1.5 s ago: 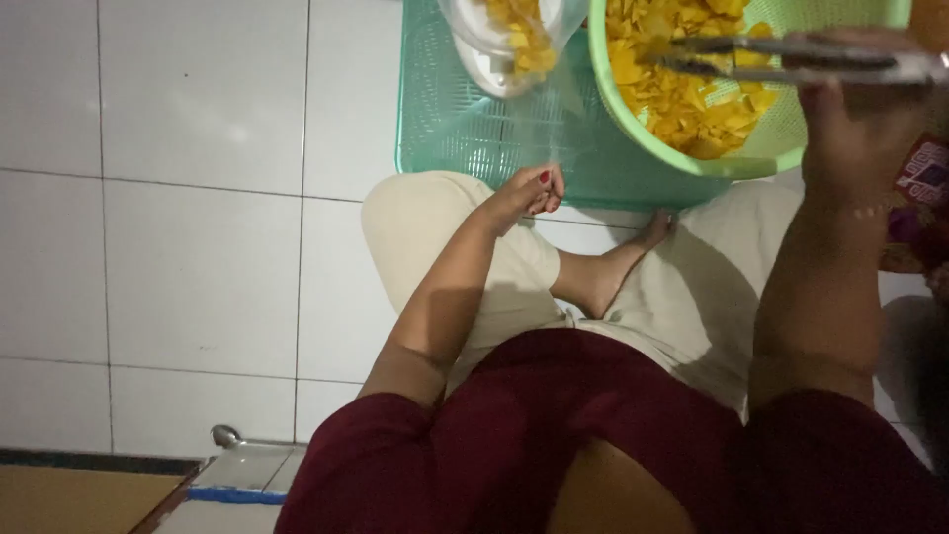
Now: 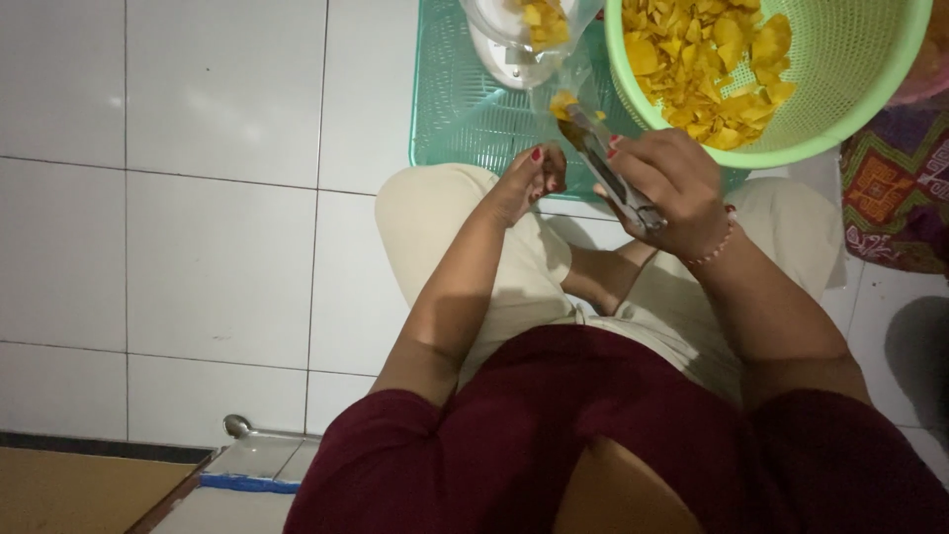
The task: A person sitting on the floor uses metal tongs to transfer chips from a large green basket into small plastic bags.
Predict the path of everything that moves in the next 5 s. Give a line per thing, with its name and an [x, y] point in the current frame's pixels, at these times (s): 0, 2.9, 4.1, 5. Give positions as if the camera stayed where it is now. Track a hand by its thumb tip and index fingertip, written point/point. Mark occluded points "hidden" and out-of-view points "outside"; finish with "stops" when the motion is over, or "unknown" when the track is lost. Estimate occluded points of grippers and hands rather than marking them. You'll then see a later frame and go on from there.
metal tongs: [611, 171] hidden [911, 213] [939, 182]
small clear plastic bag: hidden hidden [850, 199] [817, 228]
left hand: [543, 145]/[563, 168] [513, 151]/[536, 175] [556, 168]/[563, 196] [820, 204]/[827, 187]

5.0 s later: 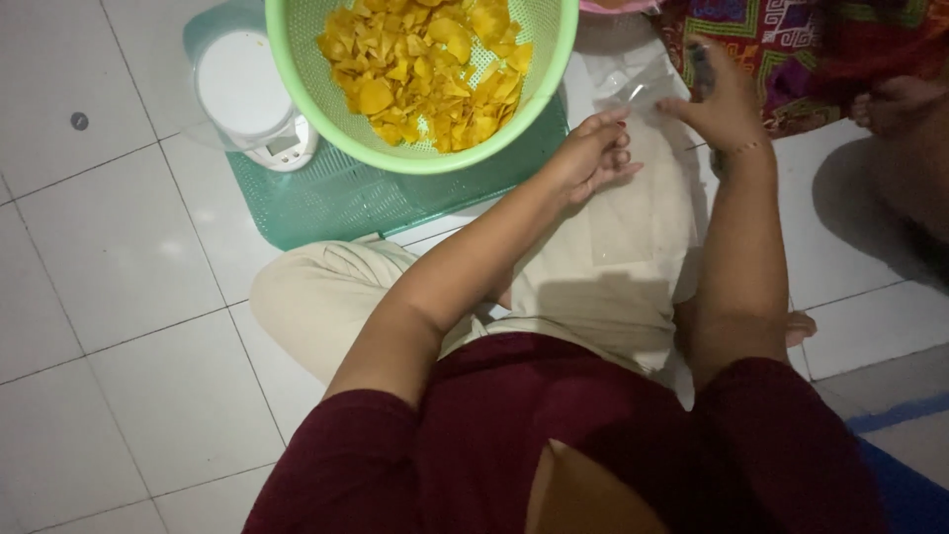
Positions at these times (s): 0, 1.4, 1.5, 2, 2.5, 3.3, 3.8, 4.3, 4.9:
metal tongs: [701, 71] [462, 269] [462, 268] [460, 258] [469, 253] [463, 264] [455, 261] [520, 205] [433, 258]
small clear plastic bag: [630, 156] [436, 302] [434, 303] [434, 305] [437, 300] [433, 319] [426, 323] [399, 268] [379, 257]
left hand: [618, 134]/[625, 113] [450, 282]/[442, 281] [449, 282]/[441, 281] [443, 281]/[441, 286] [437, 283]/[447, 284] [448, 325]/[442, 309] [445, 316]/[439, 297] [319, 312]/[330, 279] [380, 263]/[300, 188]
right hand: [667, 107]/[684, 50] [451, 280]/[446, 270] [449, 279]/[449, 273] [450, 270]/[453, 266] [459, 263]/[459, 260] [452, 291]/[450, 269] [452, 303]/[426, 227] [479, 215]/[475, 179] [379, 252]/[389, 234]

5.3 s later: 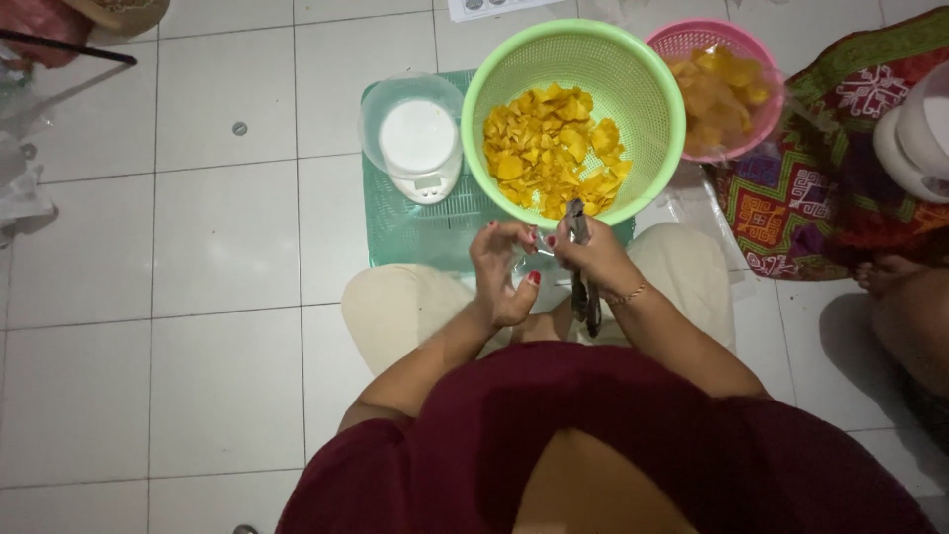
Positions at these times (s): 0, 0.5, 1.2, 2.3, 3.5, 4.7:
metal tongs: [581, 267] [580, 264] [563, 272] [593, 211] [561, 107] [599, 131]
small clear plastic bag: [526, 267] [500, 235] [485, 232] [443, 235] [433, 236] [427, 234]
left hand: [539, 272]/[494, 217] [504, 233]/[463, 175] [487, 225]/[461, 184] [442, 239]/[434, 211] [437, 242]/[435, 218] [430, 240]/[434, 219]
right hand: [549, 240]/[558, 243] [567, 253]/[528, 231] [549, 251]/[522, 236] [632, 163]/[604, 157] [587, 101]/[601, 81] [585, 147]/[593, 119]

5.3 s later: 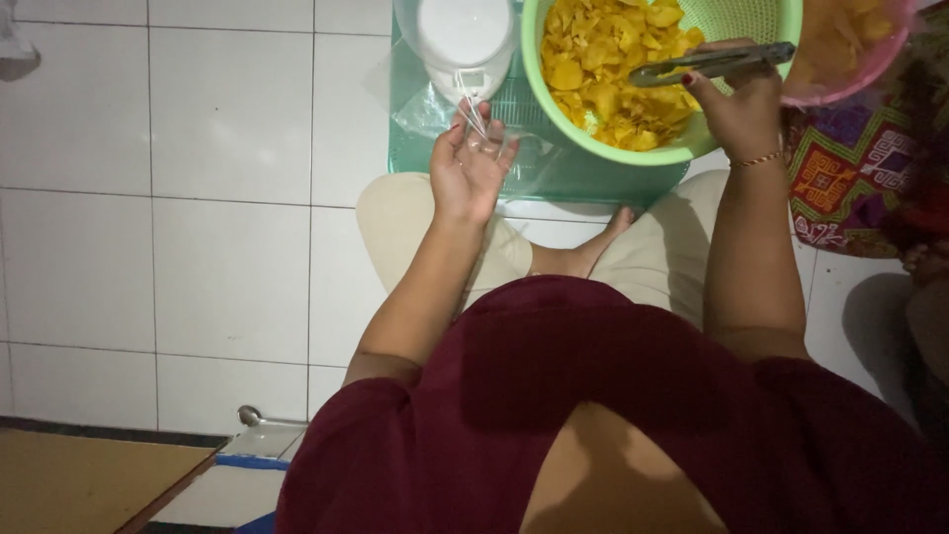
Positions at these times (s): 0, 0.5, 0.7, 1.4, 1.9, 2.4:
metal tongs: [712, 62] [700, 70] [767, 79] [594, 194] [583, 213] [633, 249]
small clear plastic bag: [467, 131] [470, 126] [479, 119] [505, 124] [494, 130] [569, 159]
round yellow chip: hidden [601, 93] [608, 60] [509, 126] [518, 141] [585, 172]
left hand: [460, 130]/[466, 102] [458, 126]/[466, 98] [468, 121]/[476, 92] [486, 107]/[498, 85] [507, 130]/[514, 109] [565, 154]/[571, 135]
right hand: [686, 79]/[705, 51] [677, 88]/[692, 68] [725, 97]/[762, 65] [568, 194]/[570, 187] [567, 222]/[572, 201] [614, 255]/[619, 253]

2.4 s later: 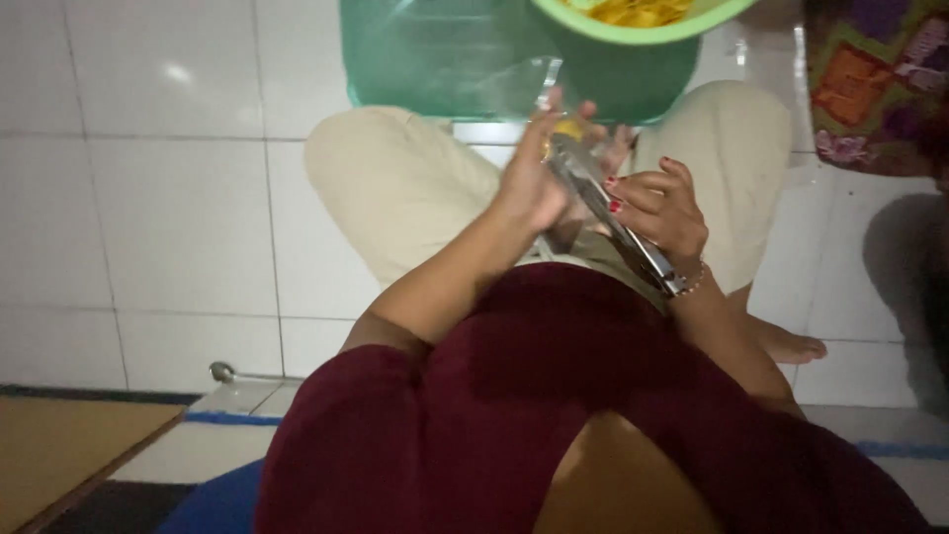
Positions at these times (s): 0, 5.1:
metal tongs: [615, 215] outside
small clear plastic bag: [549, 119] [328, 88]
round yellow chip: [565, 133] [354, 114]
left hand: [544, 114]/[550, 92] [352, 100]/[363, 62]
right hand: [596, 222]/[601, 220] outside

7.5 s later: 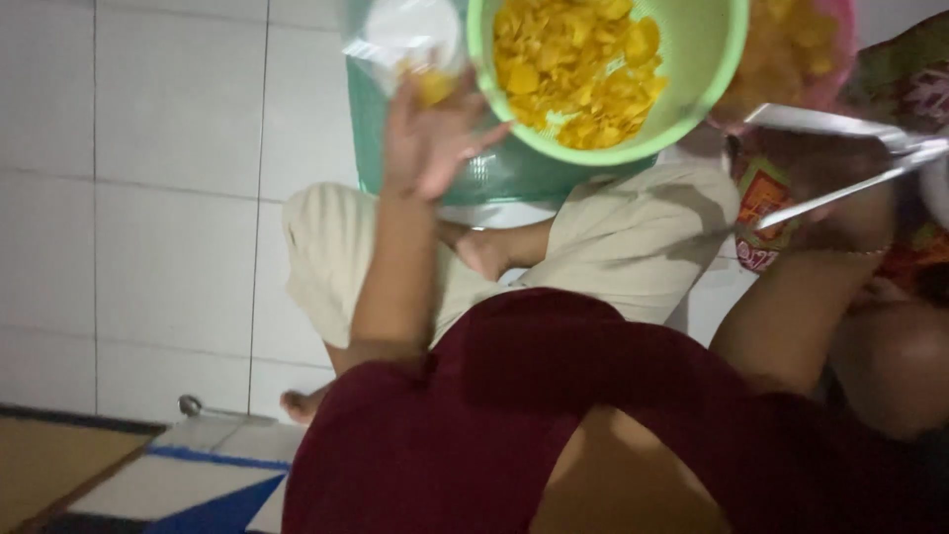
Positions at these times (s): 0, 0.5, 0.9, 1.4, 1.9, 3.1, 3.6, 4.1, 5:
metal tongs: [845, 160] [688, 165] [656, 182] [678, 78] [616, 57] [707, 188] [675, 202] [672, 198] [666, 207]
small clear plastic bag: [423, 77] [523, 98] [521, 114] [450, 109] [432, 123] [505, 140] [505, 139] [502, 139] [521, 145]
round yellow chip: [430, 85] [513, 83] [520, 114] [433, 100] [417, 116] [496, 128] [497, 132] [494, 130] [513, 136]
yellow chip piece: hidden hidden hidden hidden hidden [565, 184] [539, 190] [546, 168] [546, 178]
left hand: [409, 79]/[432, 50] [493, 68]/[533, 40] [505, 106]/[502, 48] [419, 99]/[421, 60] [400, 109]/[401, 80] [472, 110]/[486, 94] [469, 111]/[491, 93] [460, 111]/[480, 93] [478, 114]/[504, 102]
right hand: [742, 138]/[776, 124] [639, 196]/[695, 149] [627, 180]/[647, 169] [646, 102]/[684, 49] [595, 73]/[607, 43] [683, 213]/[699, 180] [643, 218]/[657, 195] [640, 211]/[656, 192] [636, 223]/[653, 197]

